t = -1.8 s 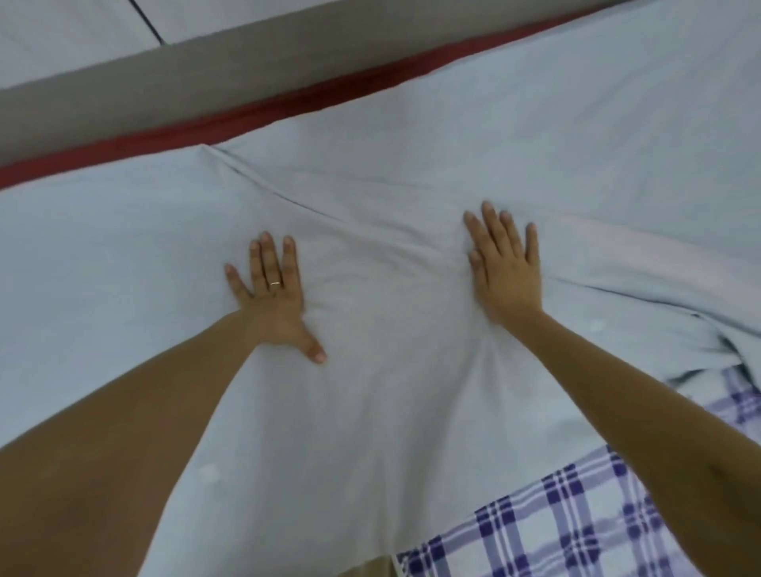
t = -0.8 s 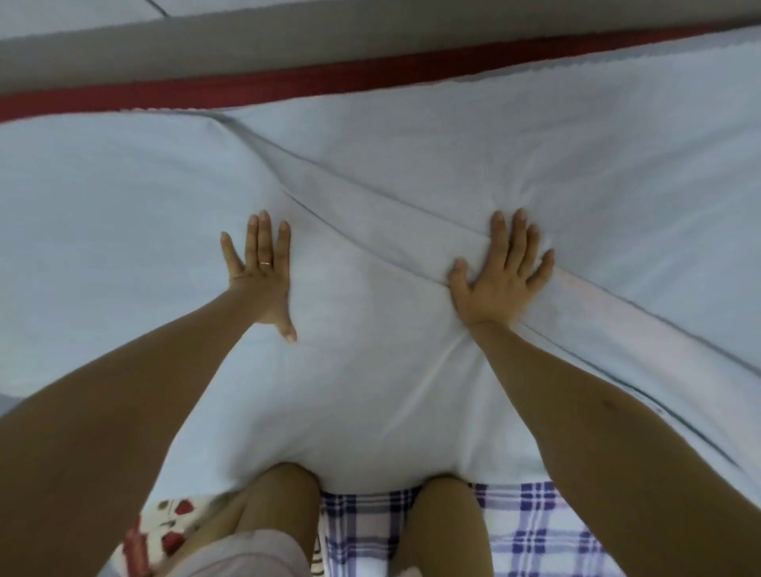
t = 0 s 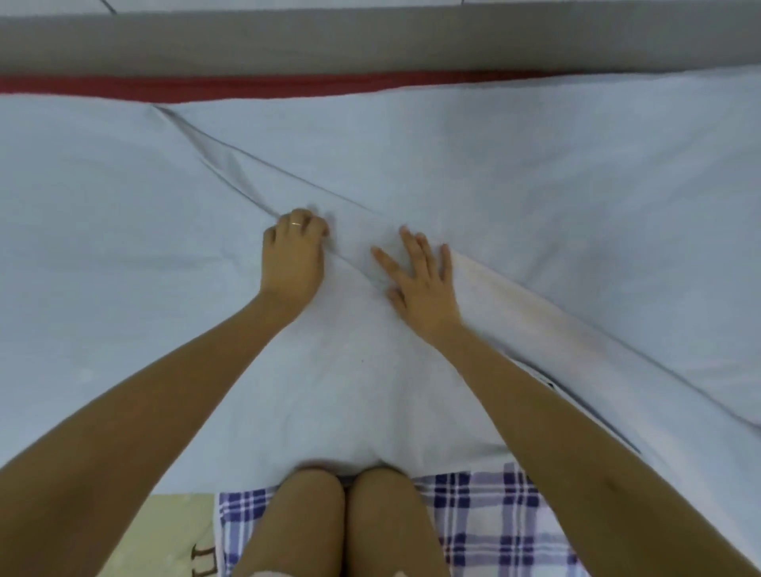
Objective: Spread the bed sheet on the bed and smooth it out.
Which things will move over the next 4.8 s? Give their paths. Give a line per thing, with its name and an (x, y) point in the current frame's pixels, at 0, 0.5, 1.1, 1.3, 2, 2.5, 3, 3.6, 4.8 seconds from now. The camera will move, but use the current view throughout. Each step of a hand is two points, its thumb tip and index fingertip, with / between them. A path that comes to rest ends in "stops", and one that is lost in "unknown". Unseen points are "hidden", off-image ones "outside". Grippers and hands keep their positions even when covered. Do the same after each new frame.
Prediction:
pale blue bed sheet: (363, 280) (419, 281) (404, 282) (409, 285) (444, 265) (432, 252) (434, 245) (406, 266) (473, 279)
left hand: (306, 249)/(317, 233) (355, 295)/(348, 293) (327, 280)/(353, 261) (328, 272)/(347, 259) (376, 140)/(387, 128) (372, 93)/(369, 94) (373, 91)/(371, 95) (374, 101)/(369, 84) (403, 367)/(391, 298)
right hand: (390, 286)/(383, 247) (487, 365)/(506, 318) (463, 385)/(480, 348) (478, 405)/(481, 349) (626, 181)/(613, 172) (608, 106)/(604, 100) (572, 75)/(569, 82) (469, 162)/(482, 118) (572, 434)/(589, 391)

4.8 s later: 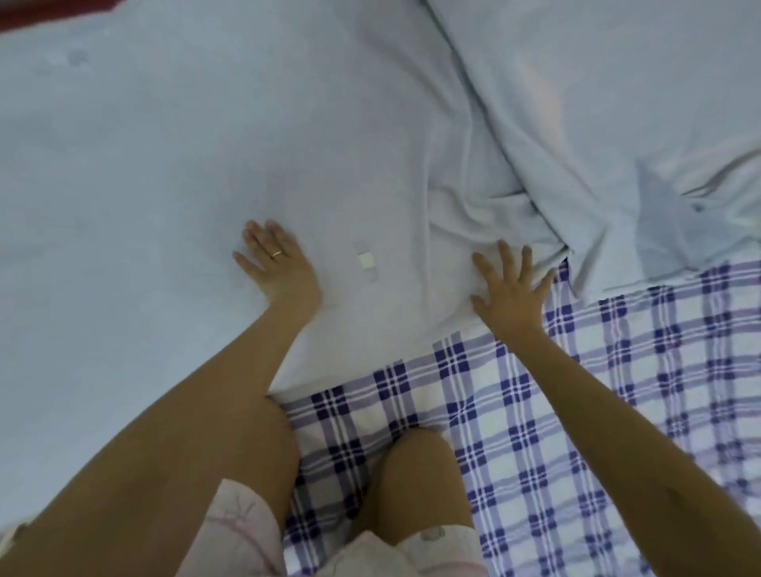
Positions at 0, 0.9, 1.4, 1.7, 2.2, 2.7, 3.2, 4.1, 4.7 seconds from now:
pale blue bed sheet: (345, 178) (394, 205) (394, 204) (424, 196) (495, 187) (525, 122) (538, 109) (550, 85) (564, 85)
left hand: (307, 286)/(267, 221) (457, 341)/(470, 327) (482, 312)/(487, 304) (500, 308)/(497, 292) (537, 171)/(485, 80) (531, 164)/(485, 61) (543, 153)/(485, 49) (550, 138)/(481, 41) (540, 147)/(485, 46)
right hand: (479, 296)/(483, 254) (555, 259)/(550, 265) (560, 249)/(561, 251) (590, 240)/(577, 260) outside (615, 107)/(654, 75) (630, 59)/(689, 71) (620, 63)/(686, 74) (682, 36)/(672, 37)

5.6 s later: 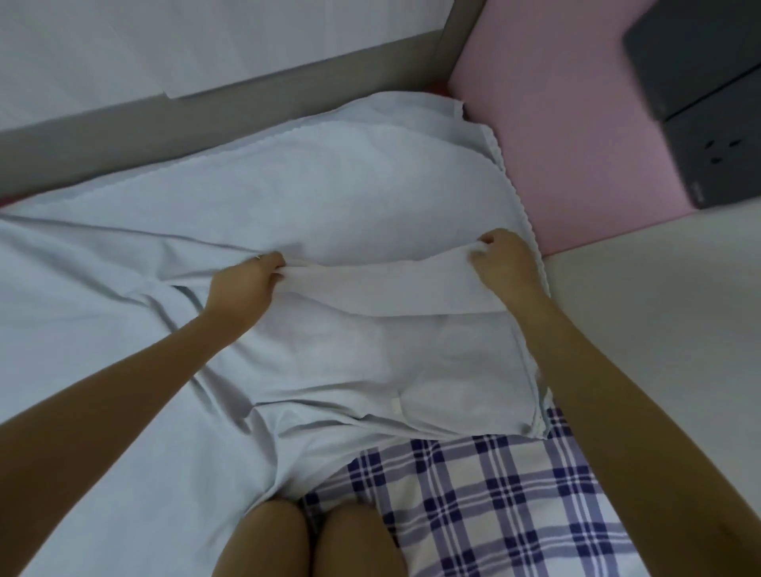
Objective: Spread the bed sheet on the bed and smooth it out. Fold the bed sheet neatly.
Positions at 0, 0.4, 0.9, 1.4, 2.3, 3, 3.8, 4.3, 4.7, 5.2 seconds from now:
pale blue bed sheet: (285, 333) (319, 298) (310, 290) (327, 273) (315, 268) (301, 304) (291, 325) (291, 331) (97, 400) hidden
left hand: (273, 267)/(275, 263) (264, 150)/(268, 147) (239, 160)/(244, 155) (256, 133)/(257, 130) (259, 126)/(257, 126) (276, 186)/(281, 162) (389, 457)/(399, 402) (433, 435)/(445, 434) (421, 368)/(378, 338) (198, 402)/(190, 346)
right hand: (475, 249)/(481, 243) (486, 111)/(480, 105) (463, 98)/(451, 114) (456, 95)/(461, 81) (451, 104)/(449, 76) (472, 298)/(502, 272) (568, 368)/(564, 369) (554, 364)/(556, 355) (409, 444)/(394, 423) (270, 529)/(222, 398)

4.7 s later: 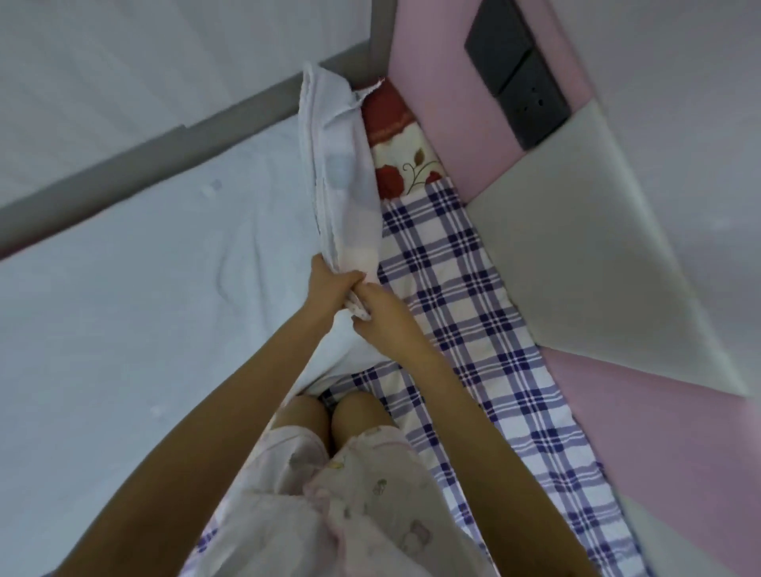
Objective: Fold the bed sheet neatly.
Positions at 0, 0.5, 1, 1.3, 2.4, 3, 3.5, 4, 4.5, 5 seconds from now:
pale blue bed sheet: (190, 297) outside outside outside outside outside outside outside outside outside
left hand: (364, 273)/(339, 262) (240, 263)/(233, 242) (12, 279)/(0, 271) outside unknown
right hand: (357, 312)/(350, 304) (272, 301)/(247, 254) (35, 458)/outside outside unknown

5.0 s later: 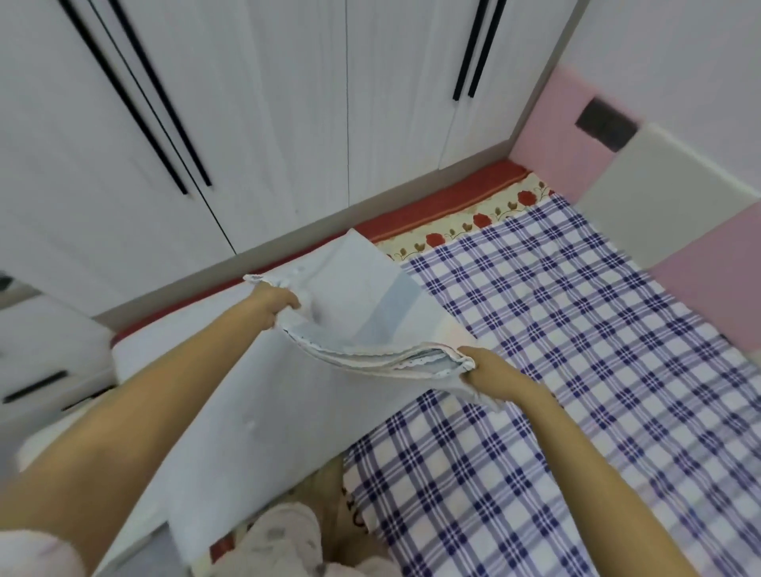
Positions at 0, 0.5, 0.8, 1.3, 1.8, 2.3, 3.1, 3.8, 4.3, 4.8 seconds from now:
pale blue bed sheet: (291, 387) (213, 378) (199, 382) (182, 419) (77, 402) (81, 443) (28, 462) (117, 403) (169, 425) (169, 431)
left hand: (297, 307)/(290, 299) (188, 200)/(184, 208) (127, 275)/(127, 281) (71, 331)/(73, 344) (43, 224)/(54, 220) (33, 327)/(42, 315) outside (26, 519)/(16, 536) (29, 508)/(22, 511) (38, 513)/(43, 503)
right hand: (462, 369)/(453, 373) (367, 347)/(367, 346) (272, 433)/(273, 418) (264, 480)/(282, 466) (226, 449)/(218, 463) outside outside outside/(7, 546) outside (161, 546)/(180, 567)

